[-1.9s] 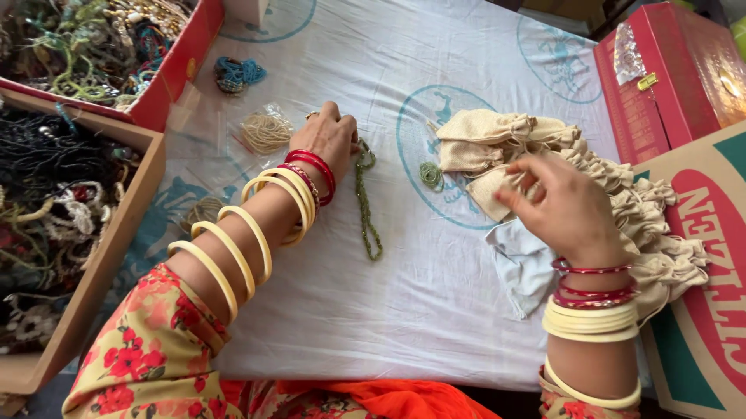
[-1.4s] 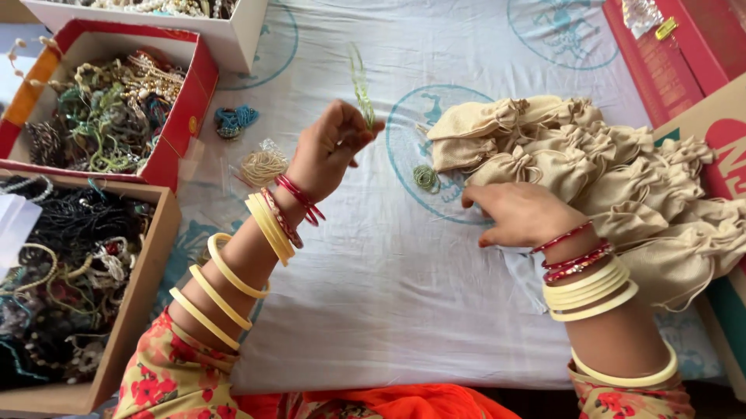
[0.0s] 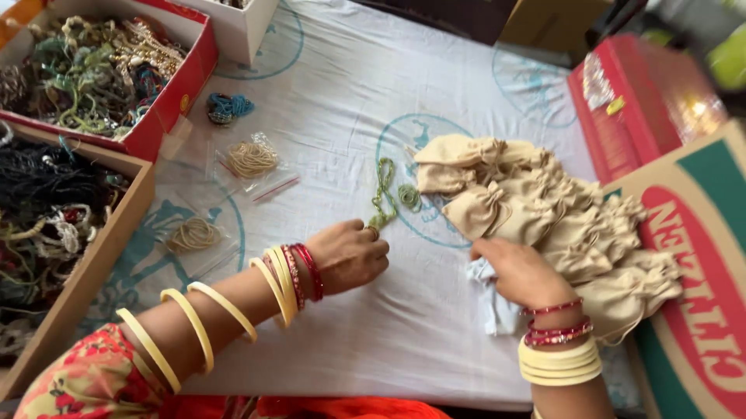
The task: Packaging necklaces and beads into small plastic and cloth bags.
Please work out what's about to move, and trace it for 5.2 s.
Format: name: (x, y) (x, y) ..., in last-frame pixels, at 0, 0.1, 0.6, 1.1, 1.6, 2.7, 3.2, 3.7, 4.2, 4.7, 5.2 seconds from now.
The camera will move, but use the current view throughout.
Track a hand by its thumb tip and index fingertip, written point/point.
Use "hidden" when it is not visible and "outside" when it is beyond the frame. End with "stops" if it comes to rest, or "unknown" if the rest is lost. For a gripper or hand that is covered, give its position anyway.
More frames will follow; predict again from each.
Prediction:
olive green bead necklace: (382, 196) (377, 199) (359, 240) (361, 245) (351, 228) (356, 213) (359, 229) (358, 224) (372, 204) (386, 183) (370, 203)
light blue wiping cloth: (494, 294) (471, 282) (350, 214) (371, 218) (382, 217) (390, 194) (402, 212) (399, 209) (409, 194) (365, 234) (359, 254)
left hand: (371, 262)/(368, 259) (367, 273)/(365, 272) (372, 312)/(368, 305) (362, 317)/(376, 305) (364, 317)/(372, 311) (385, 294)/(388, 277) (364, 205)/(360, 174) (350, 183)/(343, 176) (411, 96)/(425, 83) (380, 272)/(375, 261) (378, 328)/(361, 311)
right hand: (493, 275)/(474, 252) (481, 267)/(457, 246) (354, 225)/(337, 222) (375, 212)/(354, 208) (372, 212)/(359, 205) (386, 180)/(381, 163) (395, 225)/(383, 199) (398, 235)/(411, 206) (422, 199)/(423, 189) (380, 226)/(365, 223) (368, 244)/(353, 238)

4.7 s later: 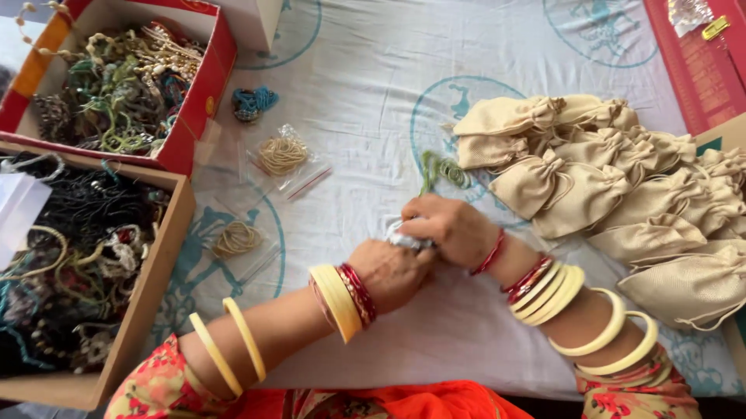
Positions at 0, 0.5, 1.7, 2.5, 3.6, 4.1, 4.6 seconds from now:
olive green bead necklace: (429, 177) (415, 198) (408, 246) (417, 204) (407, 200) (431, 202) (410, 197)
light blue wiping cloth: (408, 237) (402, 258) (407, 207) (483, 229) (471, 200) (517, 221) (517, 221)
left hand: (428, 275)/(423, 262) (429, 335)/(411, 314) (429, 327)/(409, 313) (404, 190)/(404, 184) (381, 172)/(382, 157) (424, 218)/(431, 201) (388, 180)/(405, 186)
right hand: (424, 227)/(407, 226) (412, 248)/(395, 243) (410, 213)/(402, 205) (500, 248)/(482, 208) (459, 205)/(475, 204) (443, 220)/(436, 210) (435, 221)/(432, 219)

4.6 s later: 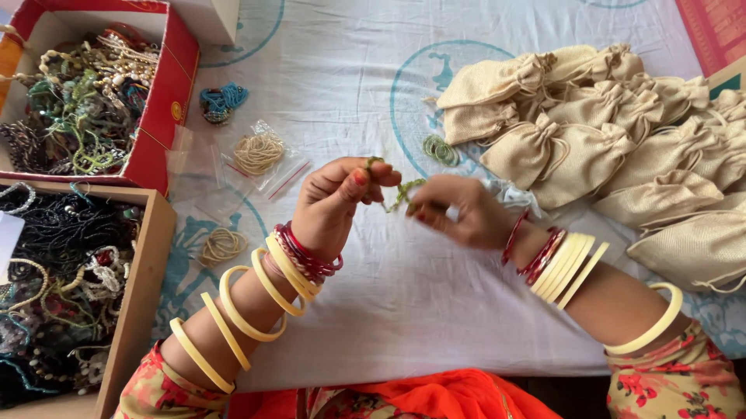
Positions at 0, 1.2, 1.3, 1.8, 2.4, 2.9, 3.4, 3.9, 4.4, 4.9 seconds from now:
olive green bead necklace: (390, 189) (385, 187) (385, 206) (377, 188) (383, 211) (379, 213) (385, 208) (390, 192) (395, 99) (388, 97)
left hand: (361, 175)/(381, 179) (383, 215)/(390, 180) (379, 217)/(385, 194) (376, 205)/(385, 193) (390, 227)/(383, 211) (370, 200)/(382, 212) (377, 209)/(363, 201) (383, 191)/(384, 183) (397, 99)/(386, 88) (426, 119)/(408, 66)
right hand: (422, 209)/(419, 207) (397, 233)/(407, 227) (404, 226)/(412, 223) (395, 224)/(400, 216) (395, 222)/(400, 197) (389, 226)/(385, 197) (387, 218)/(384, 197) (399, 207)/(393, 183) (407, 197)/(411, 192) (410, 201)/(412, 194)

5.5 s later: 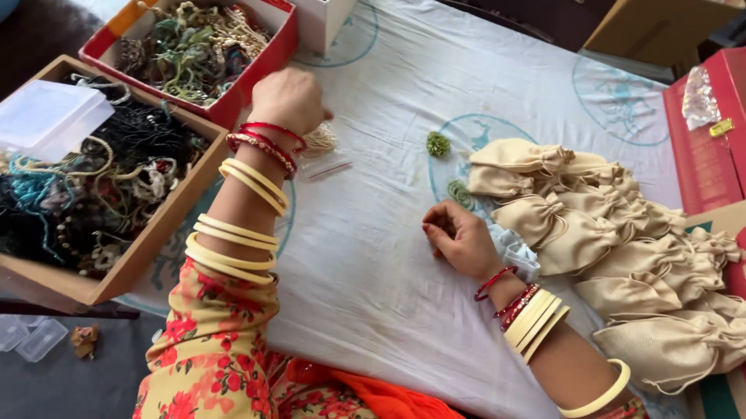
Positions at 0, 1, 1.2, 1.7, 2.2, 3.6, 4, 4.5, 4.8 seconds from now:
pale green coiled bead strand: (460, 193) (460, 193) (460, 193) (460, 193) (460, 193) (460, 193) (457, 199) (454, 206) (441, 211)
zip bag with large beige bead coil: (318, 141) (326, 104) stops
zip bag with small beige bead coil: hidden hidden hidden (253, 192) hidden (357, 114) stops
small clear zip bag: hidden hidden hidden hidden hidden hidden (348, 143) (410, 188) (416, 201)
left hand: (338, 115)/(317, 101) (279, 164)/(278, 140) (277, 138)/(276, 136) (250, 189)/(264, 182) (353, 108)/(345, 94) (281, 143)/(271, 125) (355, 140)/(359, 139) (415, 196)/(423, 173) (423, 204)/(422, 193)
right hand: (426, 228)/(427, 226) (419, 227)/(417, 221) (417, 229)/(415, 223) (419, 227)/(417, 221) (420, 226)/(419, 220) (475, 193)/(472, 182) (466, 213)/(447, 187) (452, 210)/(451, 193) (457, 217)/(444, 204)

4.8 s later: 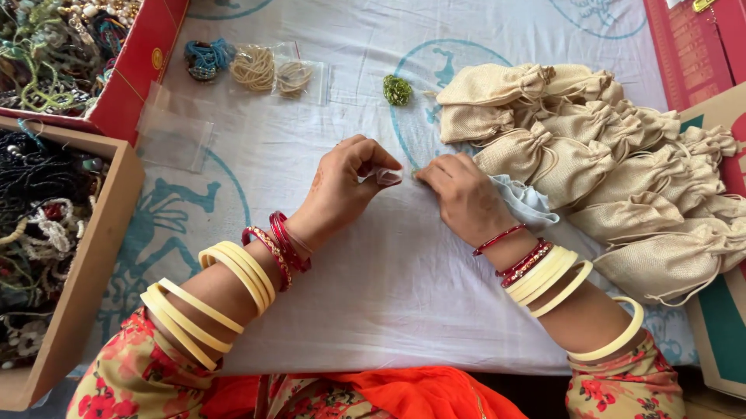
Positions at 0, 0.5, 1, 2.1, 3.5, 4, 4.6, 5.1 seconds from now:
pale green coiled bead strand: (417, 175) (426, 187) (431, 188) (405, 204) (408, 207) (414, 201) (422, 194) (437, 205)
small clear zip bag: (388, 177) (411, 197) (411, 197) (403, 206) (408, 209) (402, 201) (423, 194) (438, 202)
left hand: (397, 179)/(393, 167) (420, 203)/(423, 182) (423, 203)/(422, 189) (419, 216)/(430, 172) (426, 221)/(429, 197) (413, 208)/(424, 155) (417, 204)/(417, 198) (417, 211)/(425, 205)
right hand: (437, 183)/(420, 172) (441, 183)/(443, 178) (440, 192)/(442, 184) (415, 227)/(398, 187) (421, 207)/(424, 198) (418, 219)/(413, 198) (441, 198)/(448, 182) (446, 182)/(449, 183)

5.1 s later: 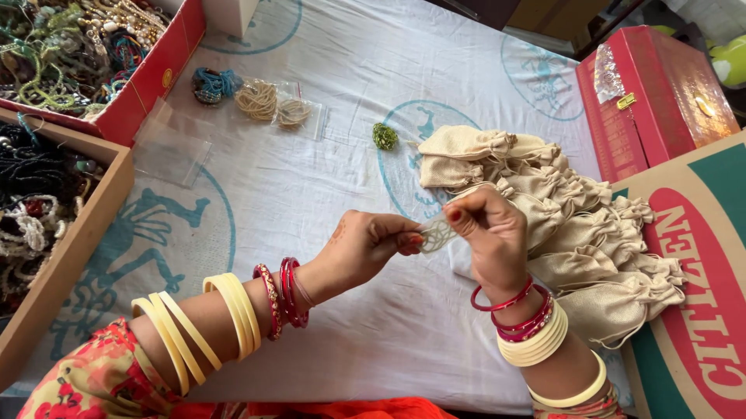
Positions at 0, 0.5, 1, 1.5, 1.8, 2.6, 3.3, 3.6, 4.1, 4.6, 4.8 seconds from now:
pale green coiled bead strand: (434, 236) (403, 219) (400, 223) hidden hidden (419, 217) stops
zip bag with small beige bead coil: (294, 112) (294, 112) (302, 117) (351, 163) (357, 161) stops
small clear zip bag: (435, 234) (404, 218) (400, 223) hidden hidden (421, 215) stops
empty clear zip bag: (173, 155) (173, 155) (173, 155) (173, 155) (243, 174) (414, 219) (420, 206) (420, 220) (430, 205) (414, 202) hidden
left hand: (416, 241)/(422, 235) (354, 178)/(354, 137) (336, 165)/(312, 107) (351, 166)/(339, 132) (223, 151)/(221, 149) (399, 200)/(401, 208) (403, 228)/(406, 221) (410, 236)/(402, 230) (411, 257)/(426, 202) (405, 243)/(413, 206) (404, 244)/(407, 201)
right hand: (445, 216)/(447, 217) (424, 203)/(430, 174) (392, 252)/(400, 185) (394, 254)/(398, 194) (394, 253)/(395, 199) (421, 233)/(431, 213) (436, 214)/(438, 184) (414, 233)/(415, 214) (416, 228)/(421, 206) (421, 227)/(420, 204) (421, 214)/(417, 191)

